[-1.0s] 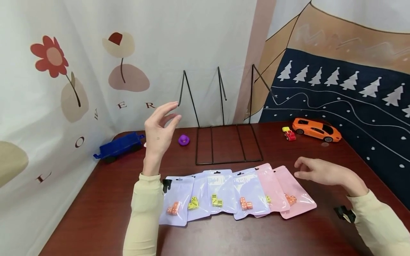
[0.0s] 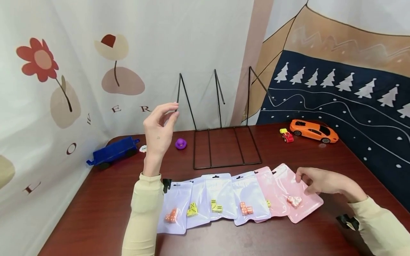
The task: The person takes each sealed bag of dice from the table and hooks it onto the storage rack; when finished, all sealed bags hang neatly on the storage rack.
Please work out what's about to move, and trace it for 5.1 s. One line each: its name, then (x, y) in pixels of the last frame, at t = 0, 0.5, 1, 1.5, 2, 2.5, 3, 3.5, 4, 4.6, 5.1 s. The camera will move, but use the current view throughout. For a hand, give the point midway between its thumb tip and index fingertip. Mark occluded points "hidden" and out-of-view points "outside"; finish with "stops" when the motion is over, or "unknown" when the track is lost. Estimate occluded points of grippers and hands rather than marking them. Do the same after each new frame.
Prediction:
pink bag of orange dice: (295, 193) (297, 165) (286, 142) (281, 126) (273, 122) (268, 114) (264, 106) (258, 97) (256, 92) (254, 92) (254, 90)
right hand: (296, 189) (302, 164) (297, 146) (292, 132) (284, 126) (278, 118) (272, 110) (265, 100) (264, 97) (265, 105) (261, 121)

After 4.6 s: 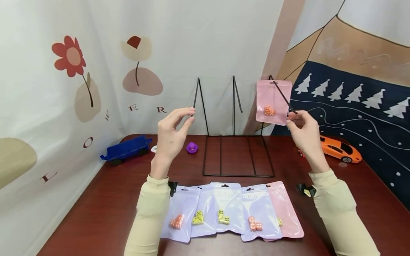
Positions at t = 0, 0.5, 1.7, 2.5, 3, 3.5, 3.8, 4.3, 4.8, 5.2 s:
pink bag of orange dice: (273, 102) (280, 97) stops
pink bag of yellow dice: (283, 210) (283, 210) (283, 210) (283, 208) (289, 182) (292, 159) (294, 147) (297, 137) (294, 137) (288, 132)
right hand: (283, 116) (278, 133) (287, 203) (287, 210) (297, 186) (306, 167) (308, 154) (309, 145) (307, 144) (299, 138)

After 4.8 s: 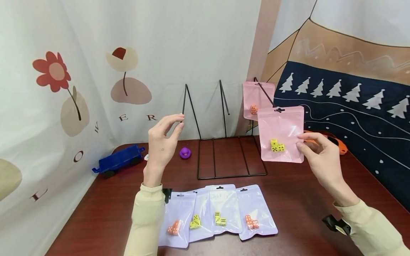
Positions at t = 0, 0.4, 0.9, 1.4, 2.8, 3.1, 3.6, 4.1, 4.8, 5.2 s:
pink bag of yellow dice: (281, 134) (275, 130) (271, 122) (265, 114) (260, 104) stops
right hand: (294, 140) (286, 135) (281, 127) (274, 118) (268, 111) (273, 110) (262, 125) (253, 157) (259, 200) (261, 210)

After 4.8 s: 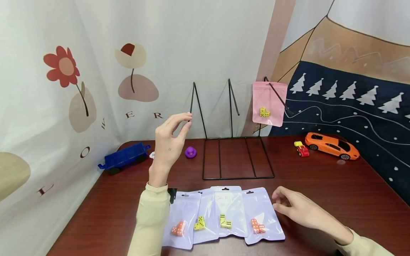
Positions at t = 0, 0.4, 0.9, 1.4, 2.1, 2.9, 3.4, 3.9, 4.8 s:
lavender bag of orange dice: (262, 215) (262, 215) (262, 214) (264, 207) (260, 184) (249, 158) (247, 141) (245, 138) (240, 126)
right hand: (267, 204) (268, 214) (267, 218) (268, 206) (268, 189) (262, 165) (259, 150) (257, 147) (248, 133)

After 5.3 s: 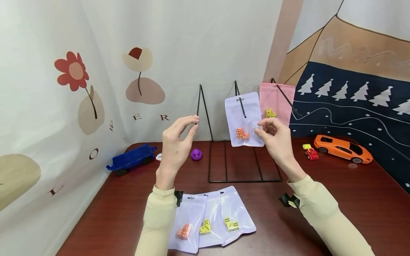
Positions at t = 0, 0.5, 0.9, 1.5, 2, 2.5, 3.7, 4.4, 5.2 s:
lavender bag of orange dice: (244, 119) (241, 113) (240, 109) (238, 105) (237, 103) stops
right hand: (252, 127) (248, 120) (246, 115) (244, 111) (244, 110) (244, 109) (232, 129) (234, 154) (237, 182)

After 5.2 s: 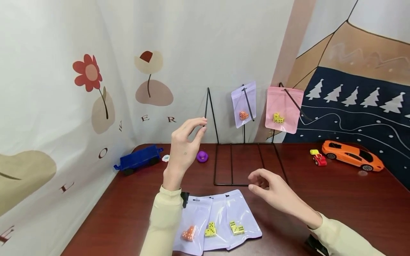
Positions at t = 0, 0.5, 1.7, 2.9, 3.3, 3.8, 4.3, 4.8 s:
lavender bag of yellow dice: (241, 218) (241, 218) (241, 218) (237, 218) (237, 217) (242, 210) (245, 206) (242, 196)
right hand: (244, 185) (251, 201) (247, 217) (244, 223) (243, 221) (247, 212) (249, 203) (249, 200)

